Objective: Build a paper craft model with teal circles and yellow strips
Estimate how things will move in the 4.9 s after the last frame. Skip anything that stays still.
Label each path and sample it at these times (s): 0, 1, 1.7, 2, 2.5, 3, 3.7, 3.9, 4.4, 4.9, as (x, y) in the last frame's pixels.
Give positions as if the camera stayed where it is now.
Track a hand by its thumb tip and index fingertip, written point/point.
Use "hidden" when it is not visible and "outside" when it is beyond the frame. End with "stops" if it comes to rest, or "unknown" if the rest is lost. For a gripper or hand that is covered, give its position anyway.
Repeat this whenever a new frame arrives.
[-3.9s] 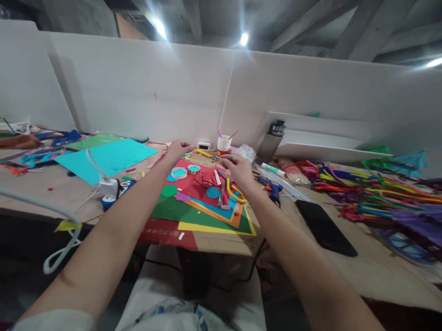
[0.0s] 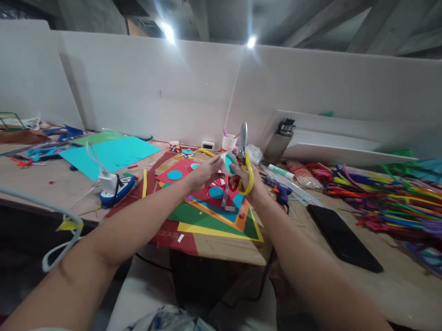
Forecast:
yellow-handled scissors: (246, 160) (226, 164) stops
white cup base with teal circle: (229, 164) (208, 144) (209, 144) (207, 143) (210, 146) (206, 144) (209, 148) (207, 148) (209, 150) (203, 149)
left hand: (225, 160)/(234, 158) (214, 151)/(208, 137) (214, 153)/(210, 138) (208, 148)/(209, 140) (208, 151)/(211, 145) (198, 140)/(206, 145) (200, 145)/(211, 148) (198, 141)/(210, 146) (197, 137)/(213, 147) (191, 131)/(210, 146)
right hand: (230, 162)/(235, 160) (229, 173)/(225, 162) (228, 174)/(225, 161) (230, 172)/(225, 163) (232, 173)/(228, 159) (232, 173)/(226, 161) (234, 173)/(229, 159) (234, 173)/(229, 160) (232, 173)/(229, 159) (232, 173)/(226, 161)

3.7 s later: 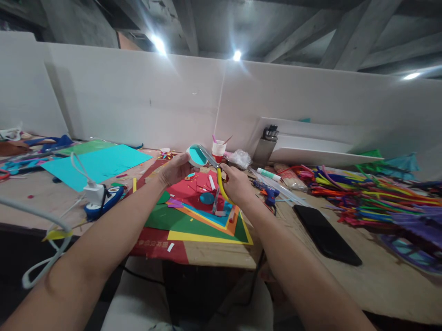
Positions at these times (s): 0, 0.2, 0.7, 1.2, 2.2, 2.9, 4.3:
white cup base with teal circle: (197, 156) (196, 156) (197, 158) (192, 157) (191, 160) (192, 163) (210, 149)
left hand: (188, 153)/(201, 155) (187, 149)/(199, 154) (186, 145)/(202, 154) (180, 140)/(199, 153) (176, 141)/(197, 156) (181, 143)/(202, 161) (214, 171)/(214, 177)
right hand: (224, 179)/(218, 165) (224, 178)/(219, 166) (222, 178)/(219, 165) (221, 179)/(216, 167) (222, 180)/(216, 169) (221, 182)/(216, 170) (226, 177)/(224, 173)

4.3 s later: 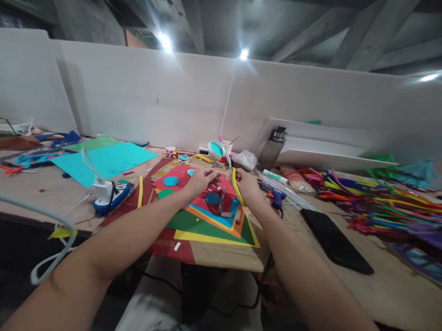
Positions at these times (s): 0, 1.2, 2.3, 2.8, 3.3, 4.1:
yellow-handled scissors: (233, 172) (219, 172) stops
white cup base with teal circle: (217, 149) (197, 159) (196, 161) (199, 166) (199, 161) (198, 160)
left hand: (221, 171)/(221, 177) (184, 145)/(197, 154) (181, 142)/(200, 158) (187, 144)/(207, 157) (188, 145)/(207, 158) (185, 144)/(205, 155)
right hand: (233, 177)/(230, 173) (224, 183)/(221, 170) stops

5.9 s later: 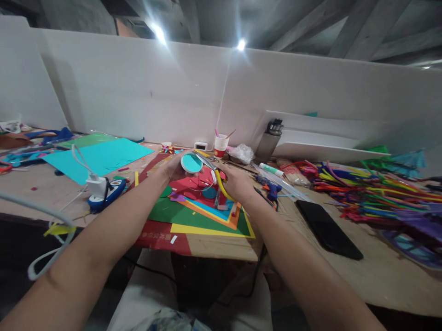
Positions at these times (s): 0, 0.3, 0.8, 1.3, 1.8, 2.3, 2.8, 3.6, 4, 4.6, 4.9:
yellow-handled scissors: (215, 170) (215, 171) (227, 164) (235, 160) stops
white cup base with teal circle: (191, 164) (190, 163) (196, 156) (203, 158) (195, 158) (196, 159) (195, 176) hidden hidden hidden (197, 187)
curved white paper strip: (210, 182) (217, 189) (221, 190) (221, 190) (221, 190) (221, 190) (221, 190) (223, 184) stops
left hand: (194, 150)/(204, 157) (193, 150)/(204, 158) (188, 145)/(198, 151) (200, 158)/(208, 147) (190, 145)/(204, 147) (193, 150)/(202, 150) (200, 164)/(198, 173) (211, 200)/(220, 192) (209, 198)/(213, 197) (210, 194)/(210, 197) (211, 190)/(210, 190)
right hand: (222, 177)/(214, 165) (221, 177)/(215, 169) (227, 169)/(224, 159) (228, 162)/(229, 160) (225, 164)/(225, 160) (224, 163)/(224, 161) (225, 164)/(225, 162) stops

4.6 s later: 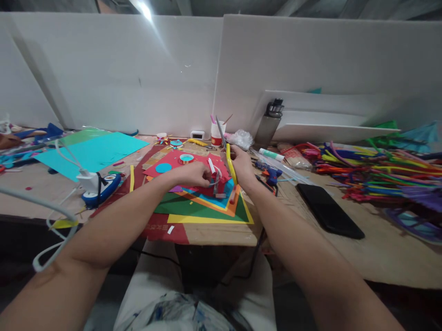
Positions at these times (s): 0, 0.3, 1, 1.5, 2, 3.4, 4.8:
curved white paper strip: (218, 177) (215, 174) (232, 190) (234, 191) (237, 193) (194, 202) (245, 246)
left hand: (205, 183)/(206, 186) (206, 179)/(204, 180) (203, 188)/(205, 192) (223, 204)/(221, 200) (220, 212)/(215, 211) (205, 193)/(198, 194) (241, 227)/(247, 231)

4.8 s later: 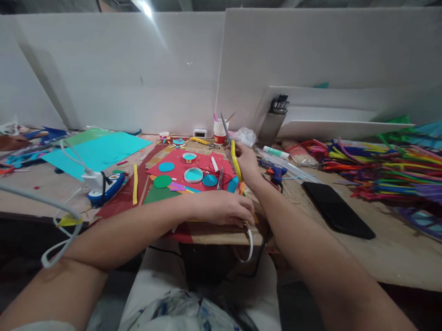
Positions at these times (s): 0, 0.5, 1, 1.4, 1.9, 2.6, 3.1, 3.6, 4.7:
yellow-handled scissors: (232, 146) (233, 146) (234, 147) (232, 149) (230, 152) (222, 152) (226, 151) (227, 150) (217, 150)
red cup base with teal circle: (189, 157) (189, 157) (189, 157) (189, 157) (189, 157) (189, 150) (217, 153) (219, 152) (199, 131)
curved white paper strip: (250, 245) (239, 258) (243, 241) (201, 283) (209, 263) stops
left hand: (246, 225)/(252, 230) (232, 252)/(244, 247) (241, 223)/(252, 231) (225, 265)/(232, 271) (186, 139)/(185, 143) (182, 153)/(181, 152) (216, 150)/(209, 149) (221, 165)/(221, 140) (196, 134)/(197, 126)

